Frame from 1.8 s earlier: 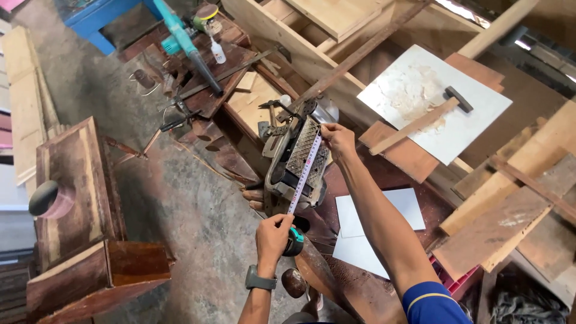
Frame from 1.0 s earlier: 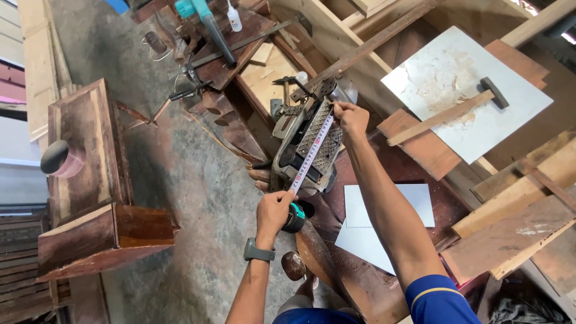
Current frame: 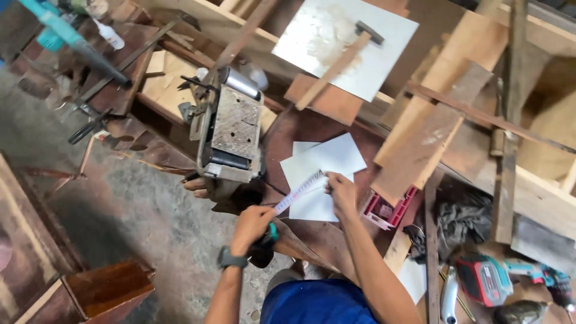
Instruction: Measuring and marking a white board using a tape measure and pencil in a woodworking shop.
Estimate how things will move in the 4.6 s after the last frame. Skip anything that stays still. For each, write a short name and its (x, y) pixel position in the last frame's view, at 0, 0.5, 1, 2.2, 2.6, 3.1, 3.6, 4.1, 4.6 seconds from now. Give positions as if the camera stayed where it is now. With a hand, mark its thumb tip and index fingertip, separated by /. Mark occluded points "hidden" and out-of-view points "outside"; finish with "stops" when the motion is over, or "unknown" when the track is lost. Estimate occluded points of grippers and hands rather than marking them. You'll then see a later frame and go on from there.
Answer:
green and black tape measure: (267, 237) (271, 230) (288, 208) (286, 207) (280, 204) (279, 201) (280, 195) (286, 194) (285, 192)
small white rectangular board: (324, 164) (323, 164) (321, 198) (318, 175) (319, 166) stops
yellow pencil: hidden hidden hidden (470, 300) (470, 300) (470, 300) (483, 299) (350, 193) (320, 136)
left hand: (274, 210)/(276, 215) (276, 207)/(278, 210) (299, 189)/(298, 196) (295, 187)/(279, 190) (293, 188)/(274, 191) (292, 182)/(272, 188) (289, 179)/(279, 184) stops
right hand: (329, 175)/(326, 174) (346, 166)/(371, 155) (352, 180)/(360, 175) (307, 220)/(322, 191) (333, 227)/(350, 211) (458, 308)/(467, 308) (474, 319)/(478, 322) (328, 189)/(330, 187) (303, 155)/(309, 157)

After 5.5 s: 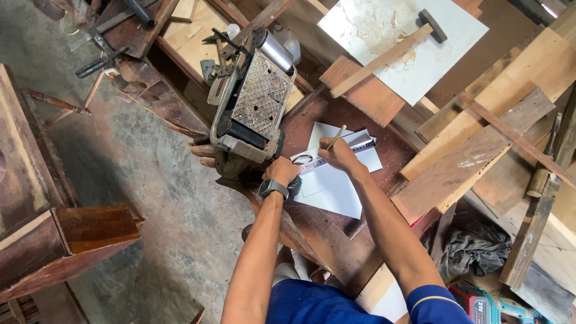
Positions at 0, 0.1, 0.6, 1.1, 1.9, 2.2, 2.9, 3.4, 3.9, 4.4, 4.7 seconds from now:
green and black tape measure: (293, 184) (294, 185) (297, 203) (291, 199) (293, 203) (294, 203) (298, 206) (362, 276) (364, 243) (362, 263) (362, 263)
yellow pencil: (335, 139) (341, 137) (352, 225) (364, 215) (350, 172) (350, 171) (382, 270) outside (393, 316) outside outside
left hand: (299, 167)/(290, 174) (298, 166)/(292, 174) (310, 185)/(301, 195) (302, 184)/(294, 190) (302, 185)/(293, 189) (302, 185)/(294, 189) (306, 189)/(296, 190) (374, 250)/(367, 258) (370, 249)/(362, 239) (376, 292)/(379, 277) (382, 294)/(381, 272)
right hand: (320, 154)/(323, 156) (320, 151)/(323, 154) (328, 191)/(326, 188) (339, 192)/(338, 187) (327, 177)/(328, 179) (326, 175)/(328, 179) (329, 182)/(327, 178) (386, 305)/(407, 297) (365, 293)/(393, 285) (387, 307)/(410, 310) outside

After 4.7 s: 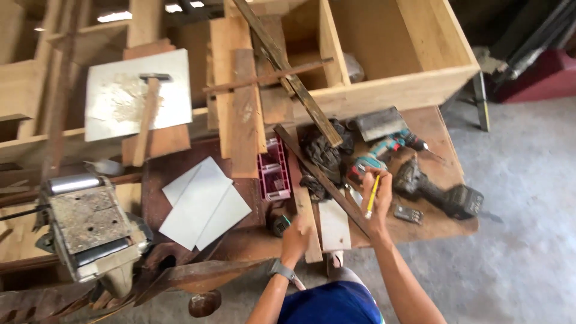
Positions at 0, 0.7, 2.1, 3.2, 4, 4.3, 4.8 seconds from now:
yellow pencil: (373, 195) (325, 166) (286, 75) (310, 246) (346, 262) (390, 301) (261, 259)
pale wooden strip: (307, 216) (307, 216) (307, 216) (303, 216) (306, 206) (321, 253) (195, 217)
left hand: (310, 227)/(300, 216) (251, 182)/(248, 182) (239, 193)/(241, 192) (213, 222)/(172, 212) (208, 220)/(171, 212) (211, 222)/(175, 212) (204, 232)/(180, 220)
right hand: (368, 173)/(371, 170) (317, 152)/(325, 138) (283, 60)/(286, 42) (305, 243)/(314, 220) (331, 267)/(337, 244) (379, 305)/(374, 292) (256, 260)/(251, 237)

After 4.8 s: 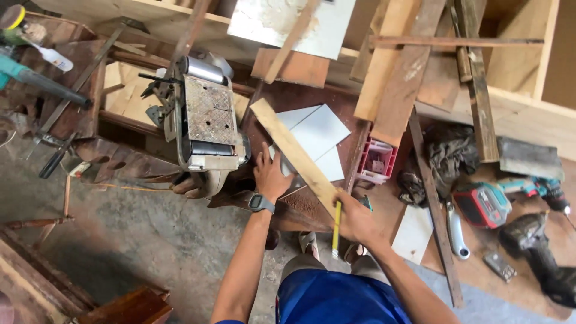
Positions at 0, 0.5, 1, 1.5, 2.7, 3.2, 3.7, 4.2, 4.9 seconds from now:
yellow pencil: (337, 228) (312, 176) (340, 187) (346, 185) (343, 190) (341, 195) (336, 199) (341, 202) (402, 221)
pale wooden strip: (299, 157) (270, 123) (275, 127) (277, 129) stops
left hand: (295, 174)/(277, 152) (289, 152)/(268, 138) (298, 149)/(266, 140) (295, 150)/(268, 141) (293, 152)/(266, 140) (293, 152)/(273, 134) (293, 152)/(275, 134) (310, 166)/(278, 132) (307, 168)/(277, 135)
right hand: (331, 227)/(335, 203) (298, 181)/(303, 163) (310, 200)/(316, 182) (311, 197)/(319, 184) (308, 201)/(318, 187) (308, 204)/(319, 187) (307, 203)/(317, 186) (312, 205)/(320, 186) (388, 213)/(386, 197)

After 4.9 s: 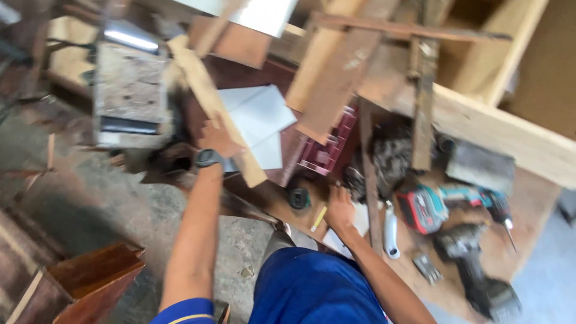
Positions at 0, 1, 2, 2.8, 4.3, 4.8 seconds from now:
silver utility knife: (391, 231) (395, 218) (240, 124) (240, 128) (253, 146) (231, 122)
right hand: (330, 204)/(331, 188) (390, 234)/(403, 225) (244, 126)/(243, 121) (242, 130)/(240, 124) (254, 149)/(256, 144) (234, 126)/(233, 119)

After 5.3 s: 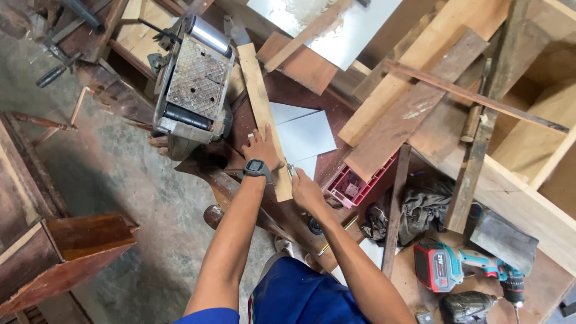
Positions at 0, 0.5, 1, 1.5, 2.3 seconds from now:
small white rectangular board: (300, 138) (300, 138) (300, 138) (287, 141) (310, 182)
silver utility knife: (292, 172) (335, 212) (351, 246) (353, 276) (353, 276)
left hand: (280, 160)/(266, 124) (290, 163)/(261, 129) (255, 153)/(239, 133) (266, 166)/(242, 150) (260, 169)/(272, 174)
right hand: (289, 178)/(288, 172) (327, 217)/(336, 203) (341, 251)/(362, 239) (306, 146)/(340, 133) (331, 219)/(329, 209)

